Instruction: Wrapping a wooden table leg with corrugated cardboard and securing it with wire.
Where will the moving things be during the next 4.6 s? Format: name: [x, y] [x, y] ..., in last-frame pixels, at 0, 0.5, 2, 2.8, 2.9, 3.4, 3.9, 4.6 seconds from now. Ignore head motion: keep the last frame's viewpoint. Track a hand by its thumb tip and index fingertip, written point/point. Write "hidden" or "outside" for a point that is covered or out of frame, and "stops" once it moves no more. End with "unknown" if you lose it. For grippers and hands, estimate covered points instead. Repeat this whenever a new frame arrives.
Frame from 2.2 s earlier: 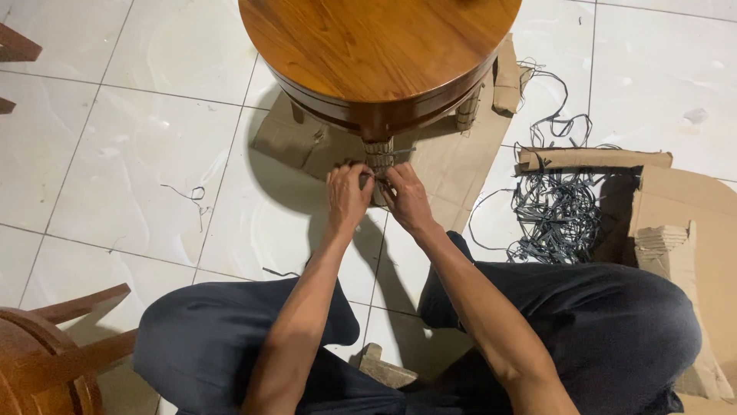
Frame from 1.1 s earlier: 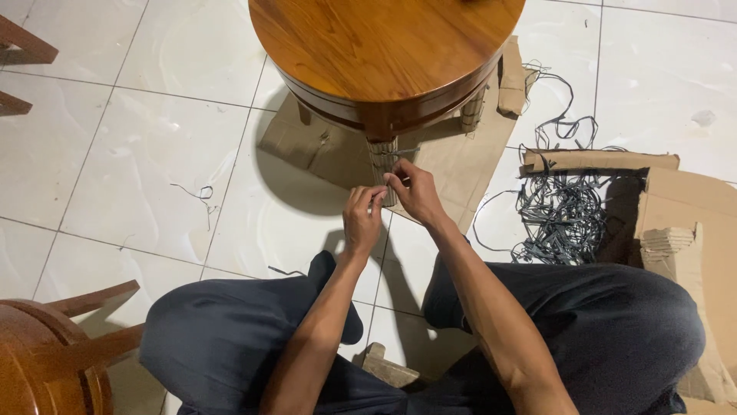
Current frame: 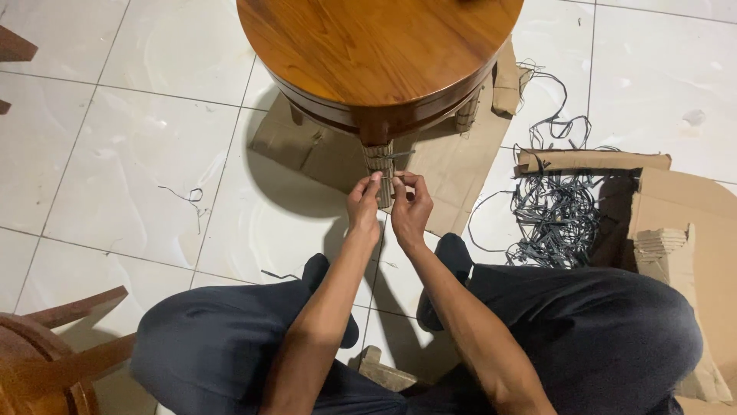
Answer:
left hand: [377, 178]/[379, 180] [344, 172]/[343, 174] [384, 181]/[384, 179] [382, 180]/[379, 180] stops
right hand: [397, 177]/[398, 182] [410, 163]/[410, 166] [386, 191]/[386, 188] [389, 176]/[394, 179] [387, 174]/[393, 176] [386, 177]/[386, 175] [386, 182]/[383, 175] [391, 173]/[387, 178]

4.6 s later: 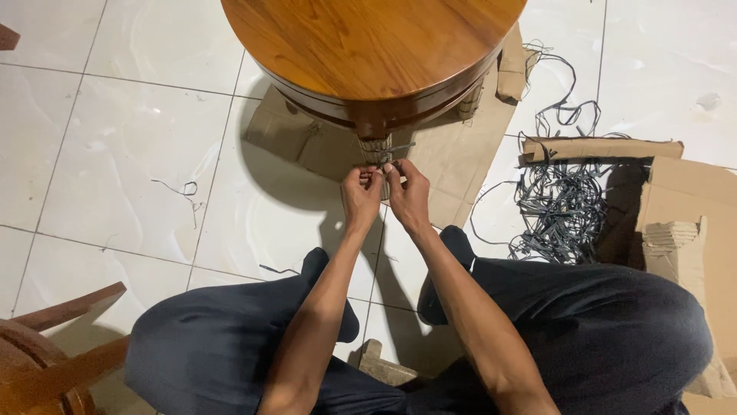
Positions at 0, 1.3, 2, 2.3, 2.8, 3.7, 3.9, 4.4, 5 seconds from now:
dark tie strand: [471, 213] [481, 203] [418, 178] [431, 168] [403, 154] [384, 208] [384, 211] [391, 212] [396, 219]
left hand: [378, 173]/[376, 172] [380, 197]/[377, 189] [373, 196]/[370, 189] [360, 182]/[355, 177] [367, 149]/[371, 162] [380, 194]/[381, 195] [383, 197]/[381, 197] [380, 198]/[382, 197] [362, 183]/[359, 192]
right hand: [390, 166]/[385, 171] [462, 219]/[471, 220] [418, 184]/[416, 180] [433, 176]/[430, 174] [402, 155]/[399, 154] [370, 218]/[368, 222] [372, 217]/[373, 219] [407, 214]/[392, 218] [452, 209]/[434, 216]

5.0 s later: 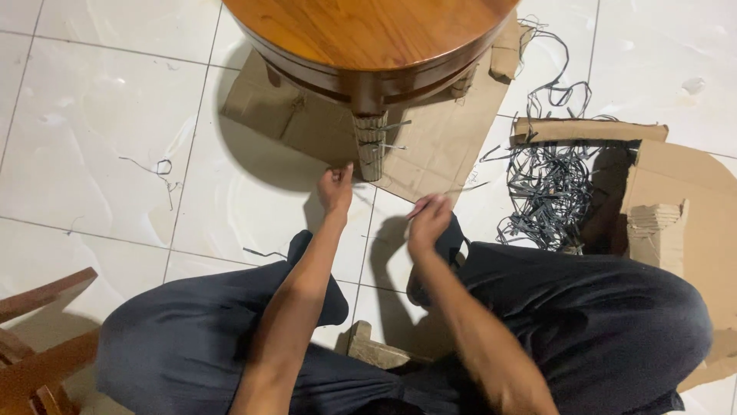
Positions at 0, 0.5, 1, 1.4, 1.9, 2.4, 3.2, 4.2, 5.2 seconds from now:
dark tie strand: [386, 204] [400, 151] [399, 154] [371, 172] [369, 171] [370, 167] [364, 176] [388, 169] [358, 195]
left hand: [350, 166]/[346, 175] [362, 138]/[363, 135] [361, 148]/[361, 153] [351, 160]/[338, 163] [346, 158]/[358, 165] [343, 159]/[349, 164] [348, 169]/[348, 174] [321, 127]/[323, 130] [346, 178]/[354, 180]
right hand: [442, 194]/[424, 201] [428, 102]/[421, 109] [416, 137]/[411, 144] [387, 167]/[391, 165] [386, 167]/[389, 163] [390, 165]/[390, 161] [368, 180]/[364, 176] [446, 152]/[445, 149] [351, 207]/[354, 208]

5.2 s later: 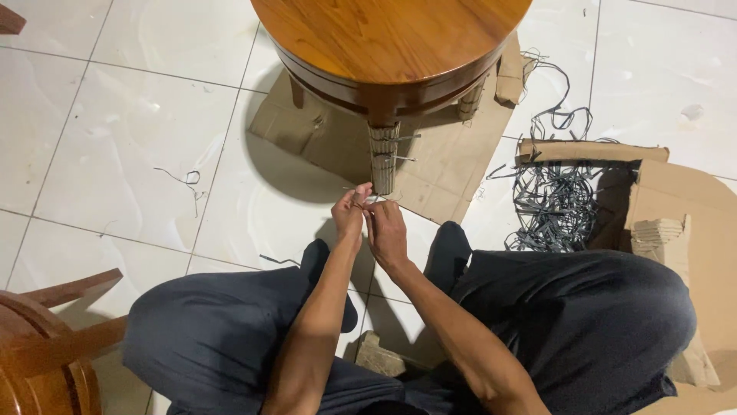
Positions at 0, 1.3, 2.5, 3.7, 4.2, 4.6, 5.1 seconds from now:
dark tie strand: [371, 202] [382, 188] [385, 184] [389, 179] [386, 190] [383, 183] [384, 183]
left hand: [359, 187]/[367, 189] [376, 197]/[367, 198] [383, 180]/[385, 187] stops
right hand: [365, 211]/[367, 212] [384, 192]/[376, 183] [382, 187]/[382, 182] [411, 178]/[404, 180] [383, 195]/[381, 198] [385, 188]/[383, 183] [392, 180]/[390, 180]

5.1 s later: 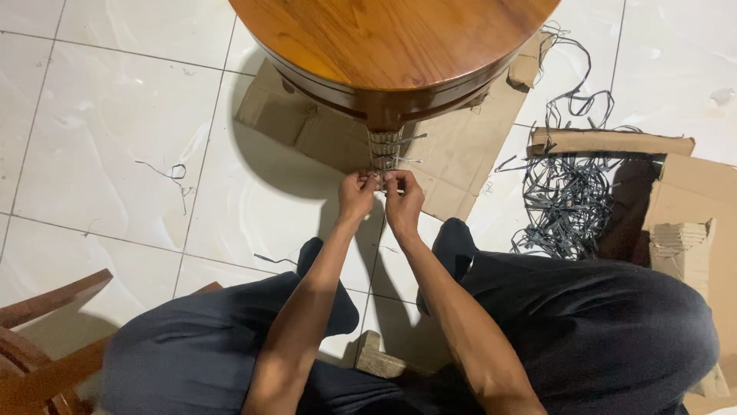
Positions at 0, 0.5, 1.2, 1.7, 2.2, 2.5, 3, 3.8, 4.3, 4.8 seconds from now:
dark tie strand: [509, 168] [509, 168] [509, 168] [509, 168] [509, 168] [509, 168] [513, 162] [403, 174] [404, 178] [390, 182]
left hand: [376, 177]/[376, 181] [377, 178]/[376, 178] [370, 177]/[374, 179] [359, 170]/[359, 168] [364, 189]/[361, 187] [374, 197]/[370, 193] [373, 202]/[371, 197] [354, 157]/[355, 161] [366, 164]/[366, 171] [358, 160]/[352, 168]
right hand: [390, 175]/[388, 175] [384, 177]/[382, 175] [383, 173]/[380, 175] [400, 174]/[393, 171] [466, 181]/[467, 174] [493, 170]/[497, 160] [477, 175]/[482, 173] [403, 147]/[398, 149] [401, 146]/[398, 148] [401, 157]/[402, 157]

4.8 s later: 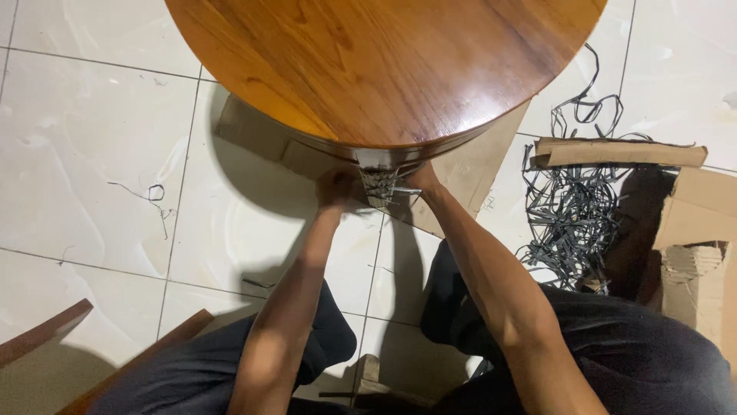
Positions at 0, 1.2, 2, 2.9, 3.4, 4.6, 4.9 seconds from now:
dark tie strand: [388, 201] [373, 231] [378, 218] [382, 212] [381, 202] stops
left hand: [353, 171]/[347, 178] [363, 231]/[366, 228] [364, 218]/[372, 205] [378, 199]/[370, 200] [357, 197]/[359, 196] [378, 203]/[376, 207] [378, 202]/[377, 205]
right hand: [400, 170]/[400, 168] [383, 221]/[378, 220] [380, 221]/[375, 219] [386, 214]/[382, 210] [413, 188]/[402, 191] [403, 193]/[401, 187] [396, 199]/[401, 186]

